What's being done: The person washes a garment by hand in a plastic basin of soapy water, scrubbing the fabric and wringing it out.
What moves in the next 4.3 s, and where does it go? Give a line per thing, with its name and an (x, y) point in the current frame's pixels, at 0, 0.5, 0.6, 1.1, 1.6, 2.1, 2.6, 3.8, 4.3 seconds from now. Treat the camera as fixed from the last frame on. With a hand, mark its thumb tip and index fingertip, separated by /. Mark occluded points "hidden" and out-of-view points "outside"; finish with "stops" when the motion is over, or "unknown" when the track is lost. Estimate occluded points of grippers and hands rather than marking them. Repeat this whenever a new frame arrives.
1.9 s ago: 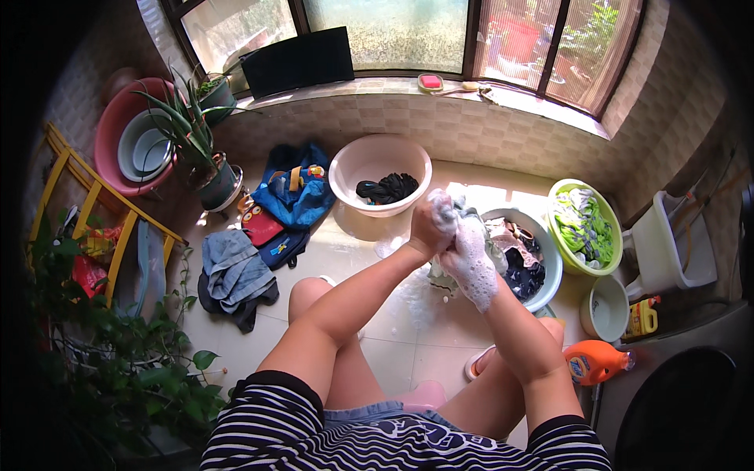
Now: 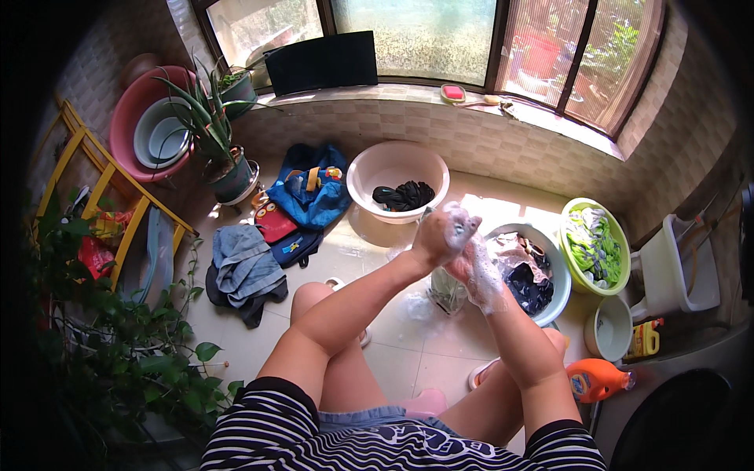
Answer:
pale green garment: (449, 268) (458, 236) (439, 270) (442, 273) (442, 266) (400, 228) (425, 241) (433, 254) (437, 261)
left hand: (475, 222)/(466, 226) (493, 282)/(497, 278) (463, 219)/(460, 219) (469, 225)/(468, 226) (464, 230)/(459, 217) (392, 154)/(394, 161) (481, 261)/(477, 255) (446, 213)/(441, 222) (452, 214)/(445, 220)
right hand: (468, 216)/(451, 214) (462, 227)/(456, 225) (458, 224)/(449, 222) (457, 225)/(451, 221) (451, 220)/(439, 221) (448, 216)/(431, 218) (464, 234)/(449, 226) (440, 228)/(435, 223) (452, 222)/(442, 217)

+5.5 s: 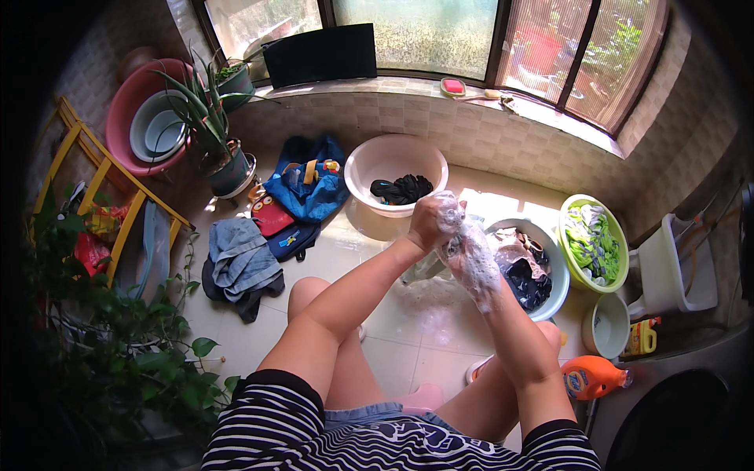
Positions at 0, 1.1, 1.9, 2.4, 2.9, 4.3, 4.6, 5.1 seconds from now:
pale green garment: (434, 257) (454, 236) (442, 254) (459, 233) (441, 265) (442, 261) (458, 242) (441, 262)
left hand: (465, 208)/(455, 217) (451, 188)/(452, 202) (471, 214)/(465, 219) (489, 243)/(481, 246) (475, 224)/(453, 200) (457, 204)/(455, 212) (484, 233)/(478, 234) (465, 217)/(463, 211)
right hand: (468, 213)/(459, 218) (472, 207)/(464, 204) (468, 213)/(462, 214) (466, 217)/(464, 217) (440, 235)/(438, 230) (458, 210)/(448, 208) (474, 219)/(465, 220) (471, 214)/(449, 217)

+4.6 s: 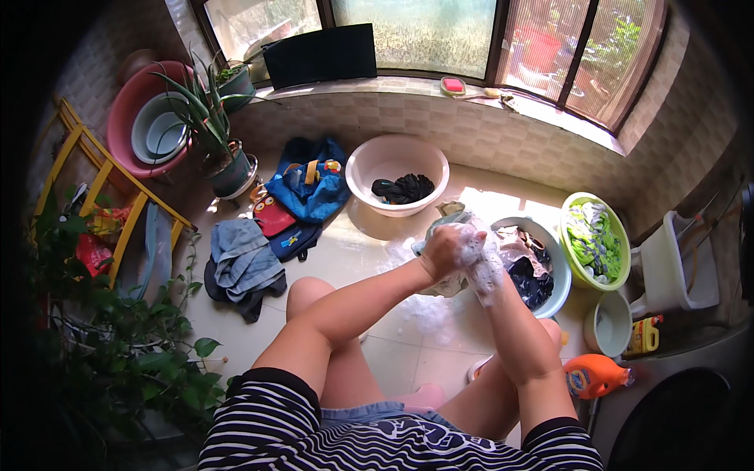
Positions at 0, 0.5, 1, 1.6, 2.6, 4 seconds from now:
pale green garment: (448, 241) (431, 261) (435, 235) (434, 256) (434, 250) (448, 236)
left hand: (473, 231)/(468, 233) (455, 216)/(452, 210) (487, 242)/(477, 249) (450, 203)/(445, 206) (454, 226)/(450, 225) (451, 211)/(439, 176)
right hand: (464, 218)/(454, 219) (461, 213)/(439, 216) (462, 218)/(450, 217) (452, 211)/(441, 210) (438, 241)/(434, 239) (438, 232)/(432, 220)

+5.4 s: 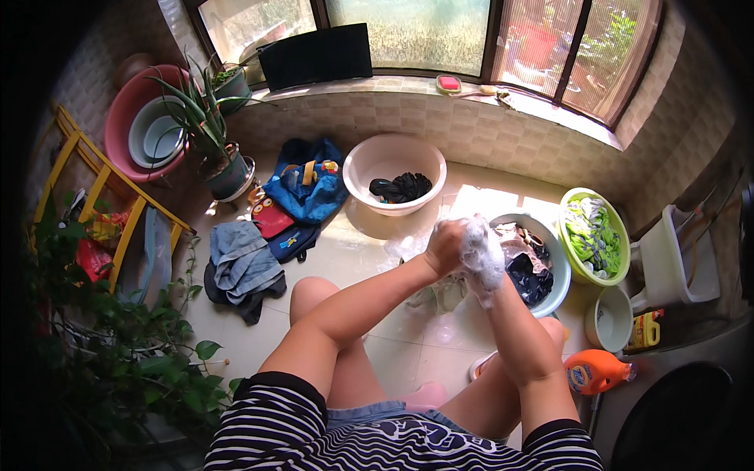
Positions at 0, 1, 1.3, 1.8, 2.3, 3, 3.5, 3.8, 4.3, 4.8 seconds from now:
pale green garment: (445, 280) (443, 238) (444, 257) (431, 270) (442, 250) (449, 243) (444, 232) (439, 233) (436, 236) (430, 238)
left hand: (475, 238)/(473, 231) (444, 191)/(443, 185) (497, 245)/(494, 236) (468, 215)/(464, 212) (455, 186)/(457, 193) (441, 208)/(443, 203) (431, 177)/(442, 177) (427, 175)/(441, 176) (432, 170)/(447, 177) (434, 173)/(442, 176)
right hand: (468, 220)/(462, 224) (492, 197)/(480, 190) (483, 219)/(470, 218) (451, 232)/(444, 224) (480, 202)/(454, 203) (525, 194)/(498, 190) (490, 199)/(484, 191) (462, 206)/(456, 194) (445, 233)/(445, 207) (463, 216)/(458, 213)

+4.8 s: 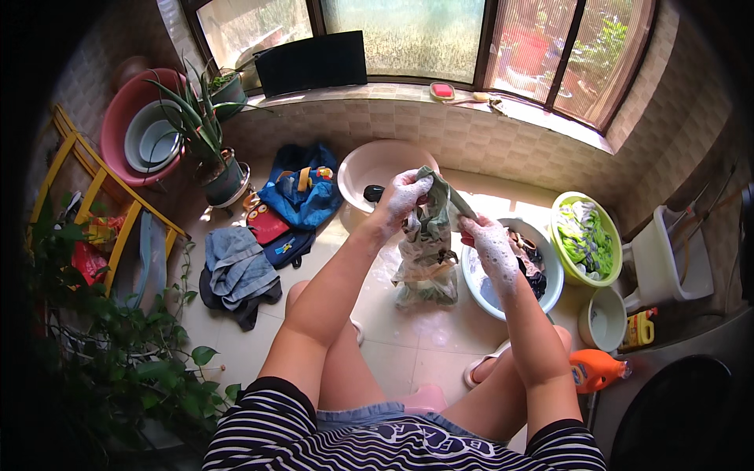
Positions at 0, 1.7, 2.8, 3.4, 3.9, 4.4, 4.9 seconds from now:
pale green garment: (429, 241) (428, 276) (445, 244) (450, 240) (458, 238) (442, 250) (434, 271)
left hand: (433, 178)/(441, 181) (450, 192)/(442, 204) (486, 263)/(486, 258) (482, 252)/(479, 252) (486, 260)/(486, 258) (501, 269)/(492, 264) (460, 224)/(455, 230)
right hand: (461, 220)/(456, 217) (442, 227)/(432, 217) (474, 224)/(473, 225) (456, 229)/(449, 231) (463, 224)/(459, 228) (469, 227)/(459, 228) (443, 232)/(440, 232)

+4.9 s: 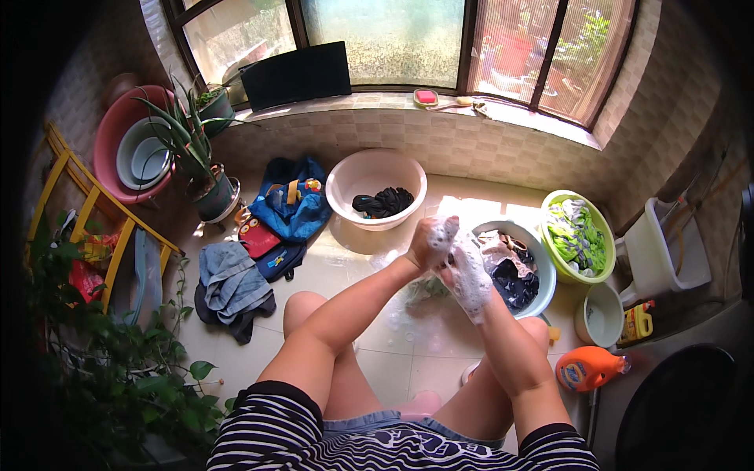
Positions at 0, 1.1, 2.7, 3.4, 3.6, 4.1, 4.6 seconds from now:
pale green garment: (432, 277) (451, 241) (450, 251) (441, 255) (434, 252) (463, 249) (450, 246)
left hand: (457, 230)/(453, 236) (425, 198)/(433, 193) (481, 237)/(476, 242) (445, 231)/(453, 213) (482, 272)/(482, 266) (478, 250)/(474, 250) (455, 213)/(447, 221)
right hand: (441, 238)/(438, 238) (470, 230)/(468, 216) (466, 227)/(458, 231) (475, 225)/(445, 229) (475, 227)/(451, 232) (467, 232)/(456, 231) (465, 223)/(455, 219)

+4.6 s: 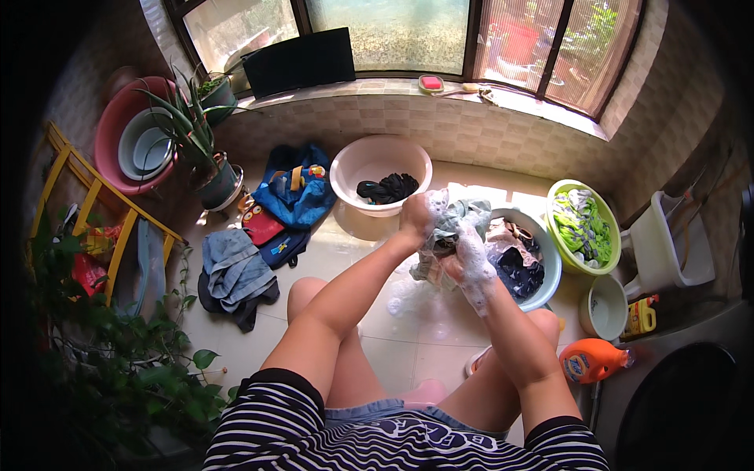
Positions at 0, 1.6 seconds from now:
left hand: (452, 200)/(444, 208) (450, 194)/(437, 191)

